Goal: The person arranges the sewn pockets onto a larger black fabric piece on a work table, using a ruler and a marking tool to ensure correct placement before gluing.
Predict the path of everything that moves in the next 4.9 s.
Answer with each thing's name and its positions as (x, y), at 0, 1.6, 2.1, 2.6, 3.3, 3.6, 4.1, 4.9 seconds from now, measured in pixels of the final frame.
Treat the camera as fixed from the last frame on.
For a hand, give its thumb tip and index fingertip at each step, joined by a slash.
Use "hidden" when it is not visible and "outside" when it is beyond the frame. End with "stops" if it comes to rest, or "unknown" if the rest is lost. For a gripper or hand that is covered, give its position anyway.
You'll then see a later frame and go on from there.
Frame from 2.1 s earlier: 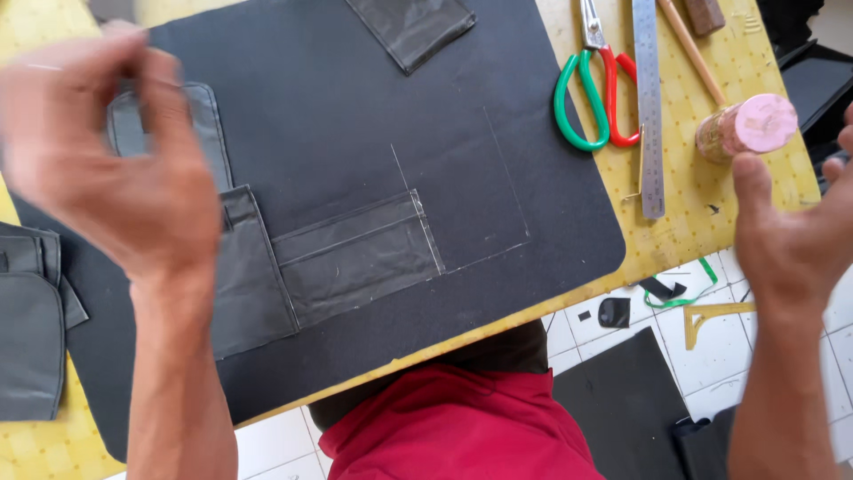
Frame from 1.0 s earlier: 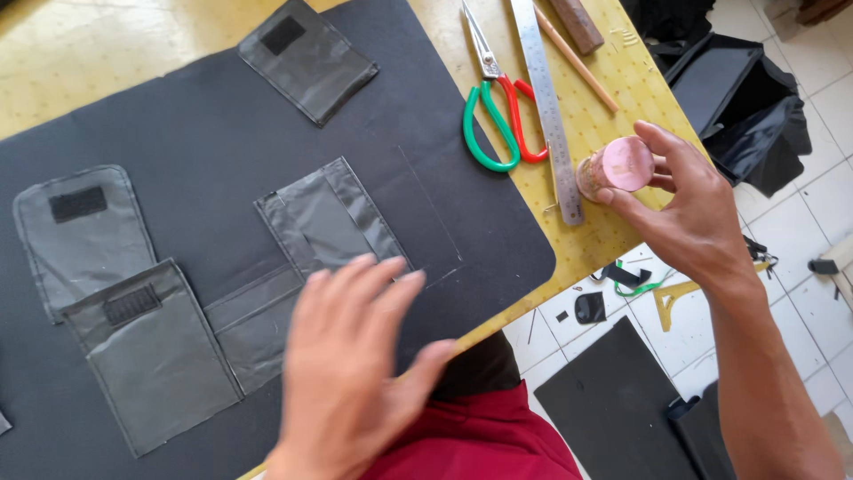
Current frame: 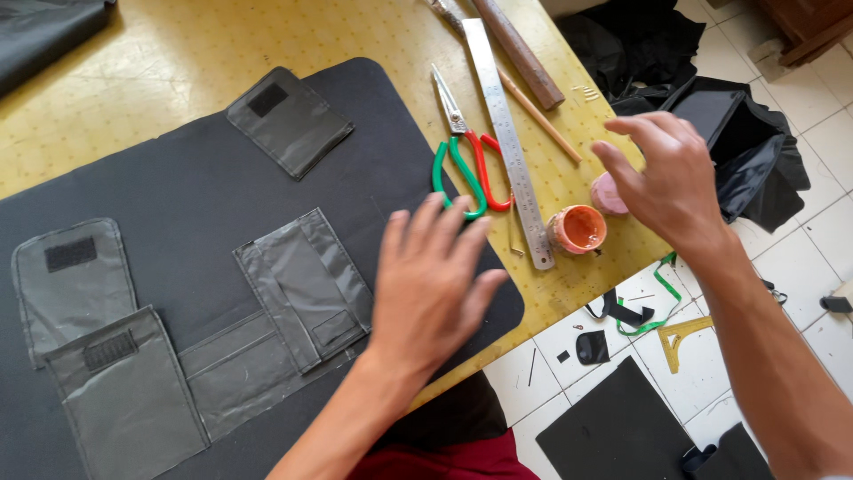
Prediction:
grey pocket piece with folded edges: (304, 289) (293, 295) (244, 281) (206, 274) (216, 267) (218, 267) (216, 269) (200, 280)
wooden-handled glue brush: (510, 85) hidden hidden hidden (719, 230) (718, 210) (708, 206) (358, 204)
left hand: (500, 278)/(482, 218) (324, 362)/(278, 330) (280, 344)/(229, 316) (291, 317)/(258, 270) (298, 300)/(270, 253) (298, 301)/(268, 252) (294, 303)/(266, 254) (292, 314)/(251, 255)

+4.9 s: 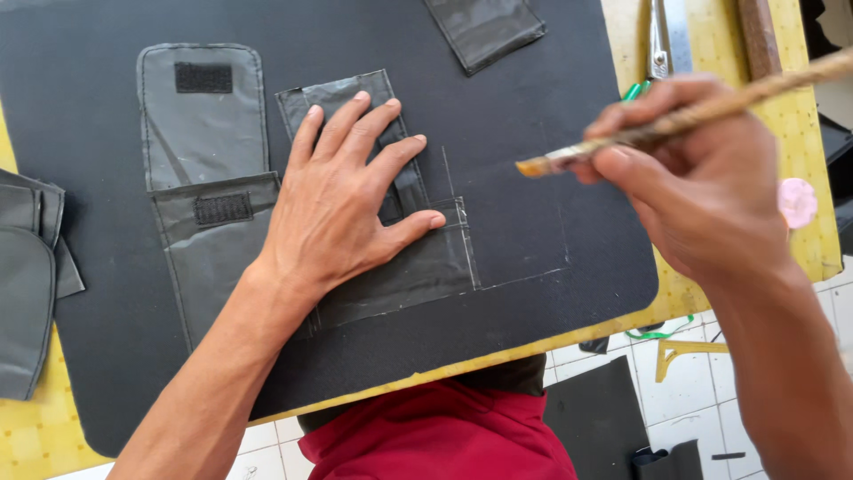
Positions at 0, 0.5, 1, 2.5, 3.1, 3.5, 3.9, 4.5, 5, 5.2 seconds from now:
wooden-handled glue brush: (706, 112) (563, 57) (556, 79) (551, 102) (565, 125) (580, 147) (596, 161) (593, 206) (607, 259) (608, 277)
left hand: (440, 219)/(418, 139) (435, 217)/(412, 135) (434, 218)/(411, 135) (435, 220)/(412, 136) (434, 222)/(409, 138) (435, 219)/(410, 139) (437, 206)/(421, 218) (435, 211)/(417, 226) stops
right hand: (607, 157)/(633, 124) (487, 109)/(497, 96) (488, 112)/(509, 104) (488, 151)/(503, 134) (489, 179)/(504, 164) (519, 173)/(542, 156) (504, 200)/(530, 177) (476, 231)/(489, 218) (484, 270)/(495, 262) (483, 282)/(494, 277)

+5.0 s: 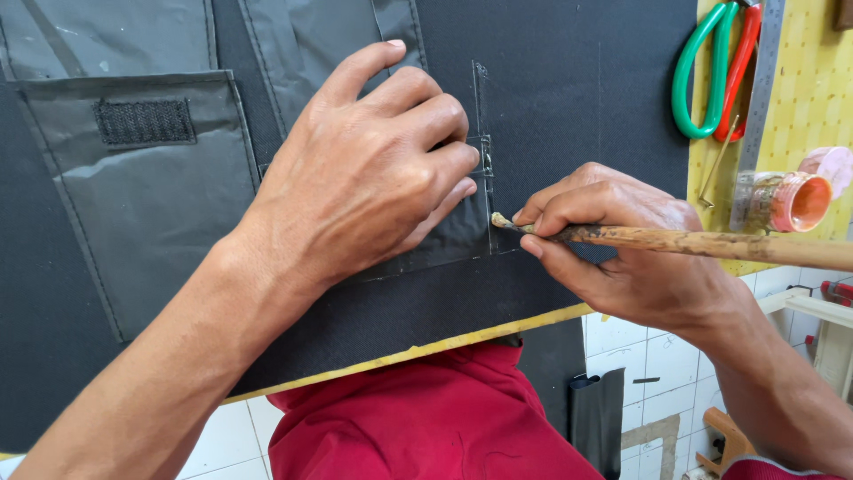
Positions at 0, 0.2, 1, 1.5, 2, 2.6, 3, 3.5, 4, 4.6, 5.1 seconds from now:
wooden-handled glue brush: (700, 243) (698, 265) (714, 259) (740, 251) (765, 258) (806, 237) outside outside outside outside outside
left hand: (473, 176)/(443, 173) (474, 182)/(444, 173) (473, 183)/(446, 172) (472, 181)/(461, 162) (476, 177)/(467, 161) (486, 173)/(471, 158) (499, 168)/(498, 154) (497, 160)/(494, 151) (561, 144)/(571, 107) outside (487, 18)/outside
right hand: (524, 237)/(542, 229) (521, 252)/(540, 249) (541, 265)/(574, 265) (569, 249)/(599, 256) (586, 252)/(609, 259) (653, 246)/(687, 242) outside (852, 201)/outside outside outside outside/(684, 0)

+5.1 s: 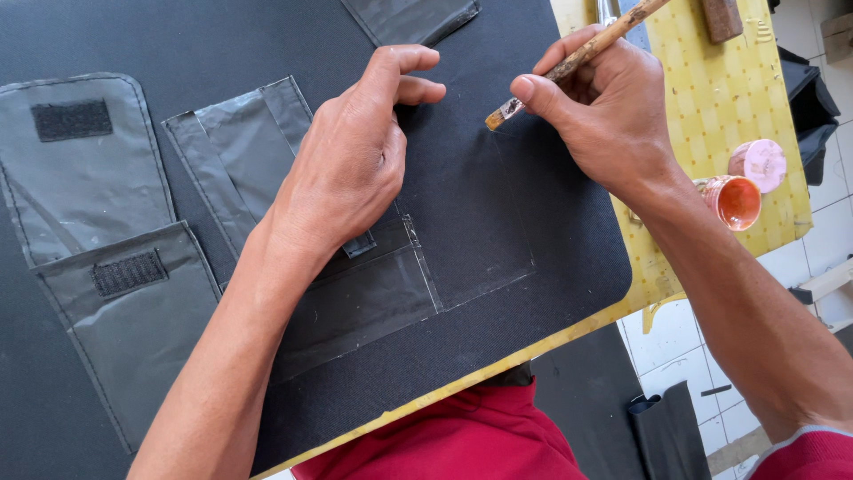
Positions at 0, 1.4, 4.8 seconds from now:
grey pocket piece with folded edges: (253, 167) (253, 167) (300, 162)
wooden-handled glue brush: (582, 55) (612, 117) (819, 229)
left hand: (368, 138)/(429, 62) (375, 137)/(433, 64) (378, 244)/(363, 250)
right hand: (513, 79)/(537, 77) (528, 153)/(550, 149) outside/(831, 245)

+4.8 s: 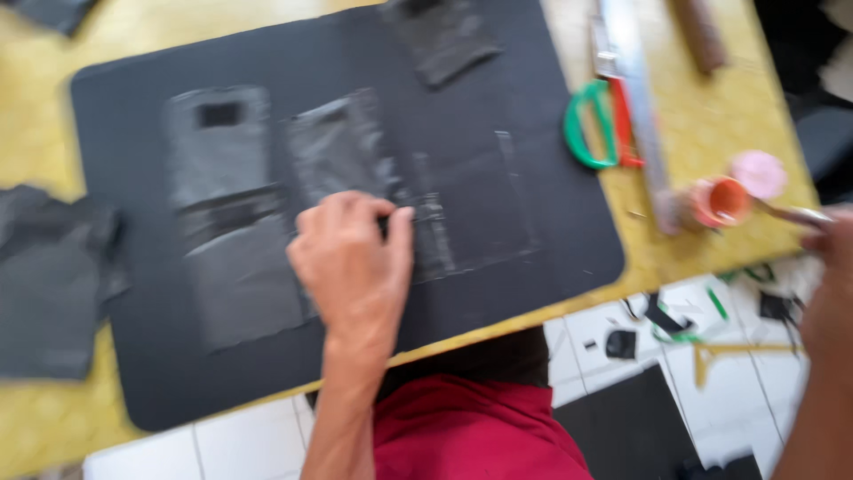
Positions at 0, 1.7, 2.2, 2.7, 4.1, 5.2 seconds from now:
grey pocket piece with folded edges: (346, 160) (320, 177) (308, 144) (343, 216) (396, 295) (392, 332)
wooden-handled glue brush: (806, 217) (761, 209) (765, 197) (770, 183) (497, 302) (575, 268)
left hand: (400, 213)/(388, 217) (392, 223)/(362, 226) (286, 222)/(287, 227) (350, 291)/(359, 299) (392, 226)/(387, 200) (428, 326)/(417, 281)
right hand: (842, 218)/(820, 232) (754, 200)/(763, 209) unknown

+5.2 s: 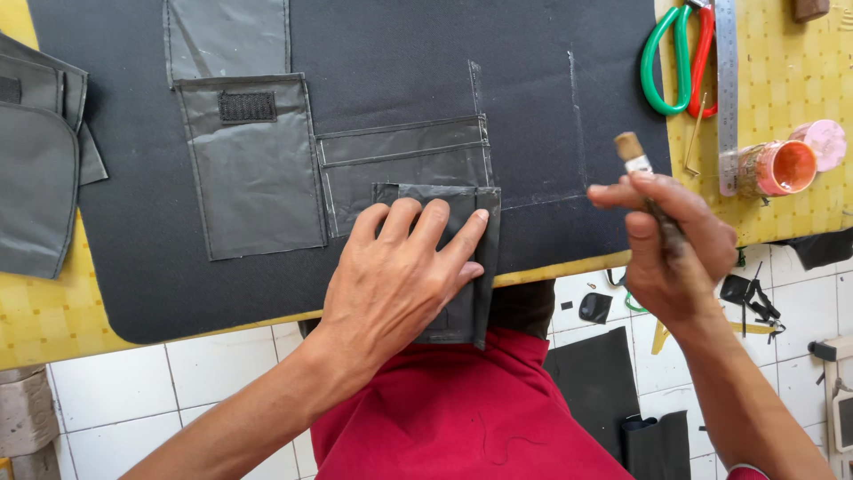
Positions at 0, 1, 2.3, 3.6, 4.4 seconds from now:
wooden-handled glue brush: (666, 224) (685, 198) (690, 353) (519, 330) (635, 305)
left hand: (474, 264)/(477, 212) (478, 270)/(479, 209) (478, 276)/(455, 241) (383, 229)/(374, 237) (390, 197)/(414, 190)
right hand: (635, 220)/(631, 184) (531, 202)/(525, 200) (603, 329)/(582, 296) (473, 257)/(460, 241) (559, 243)/(545, 204)

